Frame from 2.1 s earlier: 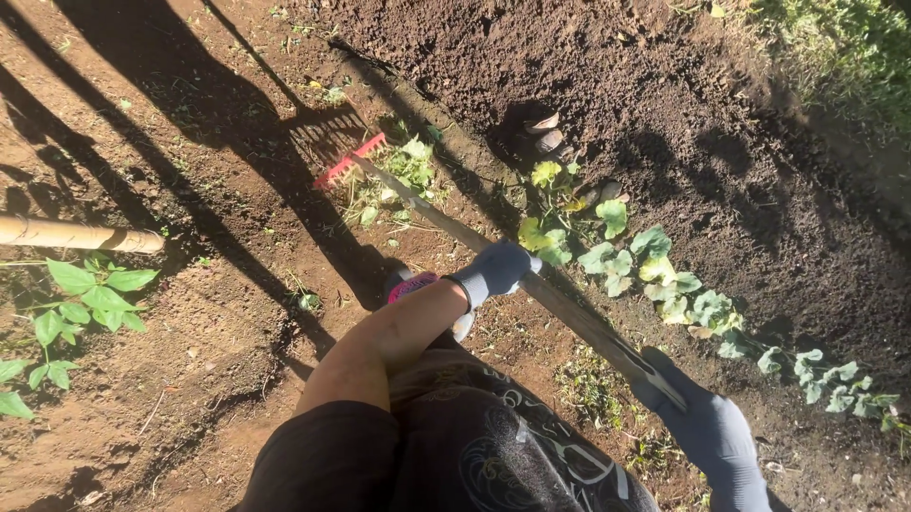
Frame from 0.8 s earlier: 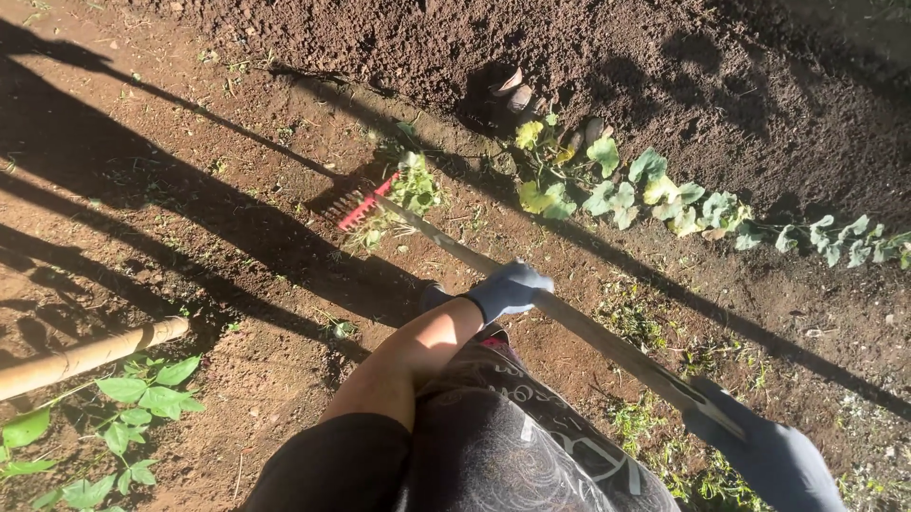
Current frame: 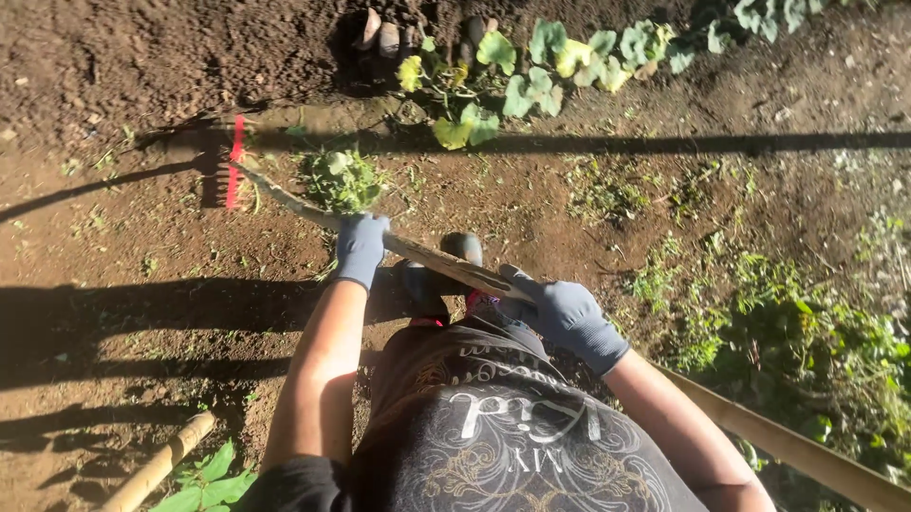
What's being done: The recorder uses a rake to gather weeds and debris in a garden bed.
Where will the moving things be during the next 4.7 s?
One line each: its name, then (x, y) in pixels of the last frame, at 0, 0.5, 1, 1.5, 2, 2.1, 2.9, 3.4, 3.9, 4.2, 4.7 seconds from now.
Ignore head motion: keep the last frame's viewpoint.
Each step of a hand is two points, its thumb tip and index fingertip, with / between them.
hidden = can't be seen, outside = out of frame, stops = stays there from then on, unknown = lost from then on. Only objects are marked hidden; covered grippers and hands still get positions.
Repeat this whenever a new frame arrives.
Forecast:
red rake with wooden handle: (367, 235) (380, 231) (518, 211) (641, 181) (617, 165) (545, 142) (482, 128) (522, 152) (591, 221) (613, 240) (638, 233)
small pile of green weeds: (339, 179) (339, 179) (376, 200) (487, 213) (484, 203) (483, 201) (483, 201) (483, 201) (483, 201) (483, 201) (492, 220)
left hand: (382, 225)/(381, 232) (399, 234)/(399, 226) (549, 214)/(550, 208) (619, 173)/(609, 170) (620, 115)/(612, 90) (570, 112)/(571, 86) (471, 88)/(452, 81) (499, 112)/(485, 116) (637, 203)/(623, 213) (679, 256)/(648, 260) (781, 226)/(708, 249)
right hand: (501, 311)/(501, 267) (527, 302)/(514, 261) (720, 246)/(697, 218) (875, 178)/(849, 139) (828, 104)/(789, 53) outside/(859, 18) (521, 21)/(495, 12) (492, 111)/(455, 106) (536, 187)/(529, 192) (549, 237)/(558, 239) (586, 238)/(585, 239)

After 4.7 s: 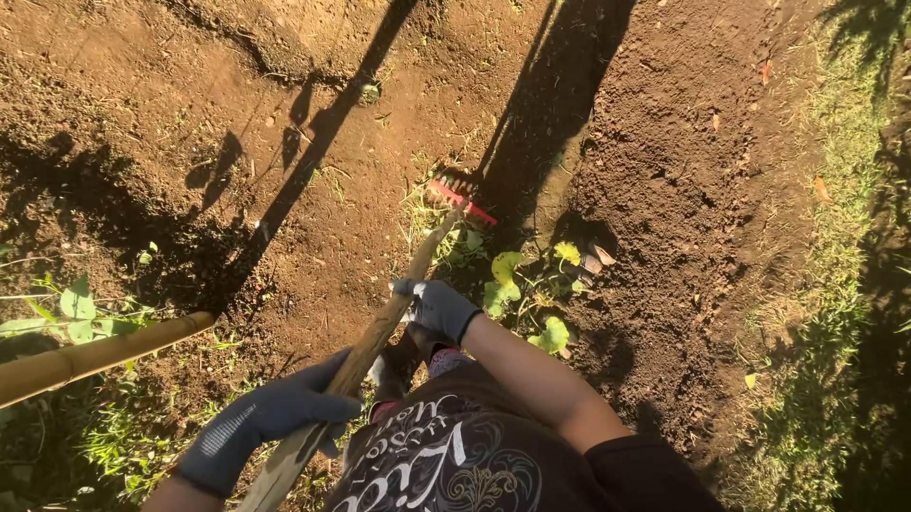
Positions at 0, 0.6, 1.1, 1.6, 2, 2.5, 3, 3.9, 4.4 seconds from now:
red rake with wooden handle: (393, 310) (454, 253) (420, 285) (323, 375) (308, 393) (484, 227) (455, 244) (260, 415) (247, 455)
small pile of green weeds: (446, 233) (426, 228) (426, 228) (415, 270) (403, 306) (416, 264) (416, 264) (363, 328) (352, 338)
left hand: (359, 400)/(349, 355) (435, 327)/(419, 310) (386, 372)/(380, 379) outside/(248, 480) outside/(201, 502) (407, 318)/(410, 288) (380, 324)/(387, 289) outside outside
right hand: (399, 283)/(395, 287) (459, 259)/(456, 259) (427, 333)/(407, 302) (312, 383)/(304, 385) (281, 398)/(286, 402) (467, 227)/(469, 231) (477, 300)/(474, 304) (323, 430)/(322, 425) (247, 474)/(269, 450)

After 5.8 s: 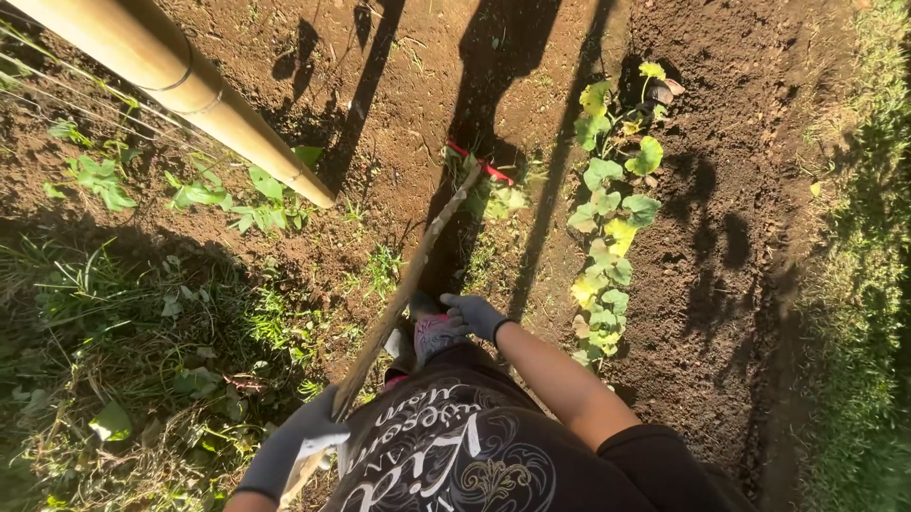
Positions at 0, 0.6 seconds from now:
red rake with wooden handle: (406, 287) (443, 275)
left hand: (348, 437)/(336, 383) (378, 424)/(370, 386)
right hand: (442, 295)/(448, 306) (430, 276)/(429, 279)

